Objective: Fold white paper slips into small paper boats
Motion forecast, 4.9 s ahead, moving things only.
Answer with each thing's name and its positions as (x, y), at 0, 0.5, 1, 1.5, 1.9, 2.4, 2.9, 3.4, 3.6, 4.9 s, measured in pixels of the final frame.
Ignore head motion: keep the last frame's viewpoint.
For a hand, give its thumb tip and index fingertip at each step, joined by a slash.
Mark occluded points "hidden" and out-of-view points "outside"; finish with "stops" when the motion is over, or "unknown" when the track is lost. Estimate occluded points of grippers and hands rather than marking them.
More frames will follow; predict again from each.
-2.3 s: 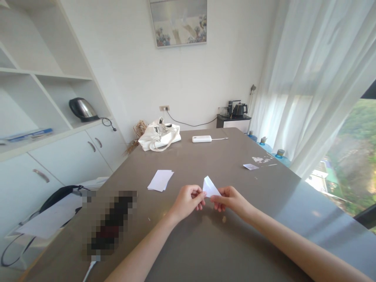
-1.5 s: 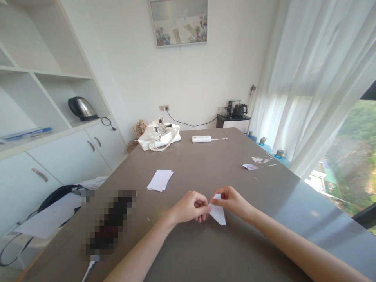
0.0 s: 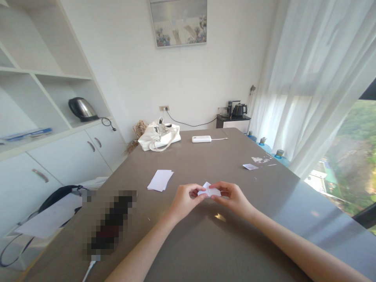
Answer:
right hand: (211, 197)/(208, 190) (212, 192)/(210, 194) (213, 190)/(211, 184) (212, 190)/(211, 185) (211, 196)/(210, 184) (216, 192)/(217, 180) (212, 196)/(214, 184) (214, 193)/(218, 181) (215, 193)/(219, 182) (213, 191)/(212, 190)

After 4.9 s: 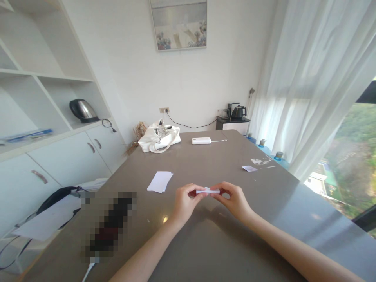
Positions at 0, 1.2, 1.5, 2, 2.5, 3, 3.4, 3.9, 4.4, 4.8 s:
left hand: (208, 193)/(207, 192) (208, 193)/(206, 199) (204, 191)/(205, 197) (205, 190)/(206, 195) (204, 191)/(206, 197) (211, 196)/(213, 196) stops
right hand: (212, 193)/(211, 192) (212, 191)/(208, 197) (213, 189)/(211, 195) (214, 187)/(213, 193) (214, 188)/(216, 184) (212, 193)/(210, 194) stops

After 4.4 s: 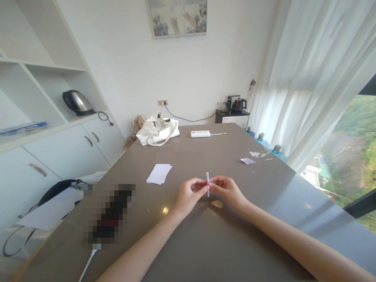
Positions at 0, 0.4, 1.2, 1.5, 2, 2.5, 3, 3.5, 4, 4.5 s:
folded white paper slip: (208, 184) (208, 186) (210, 188) (211, 187) (212, 188) (213, 190) (209, 186) (208, 187) (209, 190) (210, 194)
left hand: (210, 187)/(208, 184) (210, 188)/(208, 185) (211, 189)/(209, 183) (211, 191)/(210, 183) (208, 189)/(211, 183) (209, 190)/(212, 187) (203, 187)/(210, 184) (207, 186)/(209, 181) (208, 187)/(208, 187) (210, 190)/(209, 193)
right hand: (209, 186)/(208, 185) (209, 186)/(208, 185) (210, 188)/(208, 185) (210, 186)/(209, 185) (210, 188)/(208, 184) (208, 191)/(208, 187) (212, 181)/(211, 187) (209, 184)/(210, 192) (209, 186)/(210, 193) (211, 192)/(213, 194)

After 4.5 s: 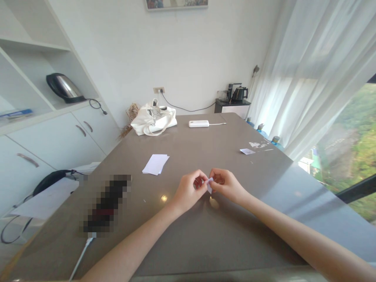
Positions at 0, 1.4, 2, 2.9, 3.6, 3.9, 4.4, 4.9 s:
folded white paper slip: (209, 185) (210, 183) (211, 185) (208, 182) (206, 177) (207, 177) (209, 177) (212, 181)
left hand: (209, 181)/(208, 184) (208, 178)/(209, 182) (212, 181)/(212, 178) (208, 178)/(206, 175) (205, 175)/(205, 173) (206, 177)/(203, 177) (204, 182)/(207, 184) (206, 186)/(211, 187)
right hand: (209, 183)/(212, 185) (207, 179)/(212, 180) (208, 179)/(214, 180) (208, 177)/(209, 181) (211, 177)/(209, 168) (208, 183)/(209, 169) (211, 182)/(208, 169) (211, 190)/(206, 172)

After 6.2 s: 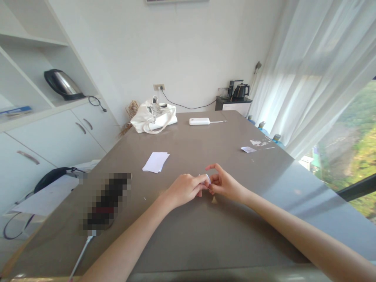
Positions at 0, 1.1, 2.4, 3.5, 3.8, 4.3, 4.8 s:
left hand: (203, 186)/(209, 187) (208, 180)/(206, 178) (203, 170)/(204, 171) (206, 173)/(206, 173) (206, 174)/(206, 177) (206, 174)/(202, 177) (204, 174)/(202, 179)
right hand: (207, 188)/(207, 173) (210, 179)/(209, 173) (207, 181)/(204, 181) (206, 177)/(207, 179) (205, 180)/(211, 188) (206, 177)/(209, 184) (203, 185)/(208, 193)

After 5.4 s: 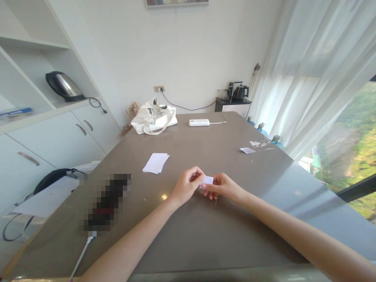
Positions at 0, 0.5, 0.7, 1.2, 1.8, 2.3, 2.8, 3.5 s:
folded white paper slip: (207, 182) (207, 182) (205, 178) (206, 174) stops
left hand: (206, 176)/(204, 180) (205, 176)/(204, 181) (203, 173)/(202, 178) (203, 170)/(204, 173) (204, 172)/(205, 174) (203, 174)/(205, 175) (205, 174)/(206, 175) (206, 173)/(207, 170)
right hand: (202, 186)/(205, 194) (202, 189)/(205, 196) (204, 182)/(206, 192) (206, 176)/(204, 189) (210, 174)/(211, 173) (211, 176)/(208, 175) (211, 175)/(212, 178) (211, 173)/(212, 171)

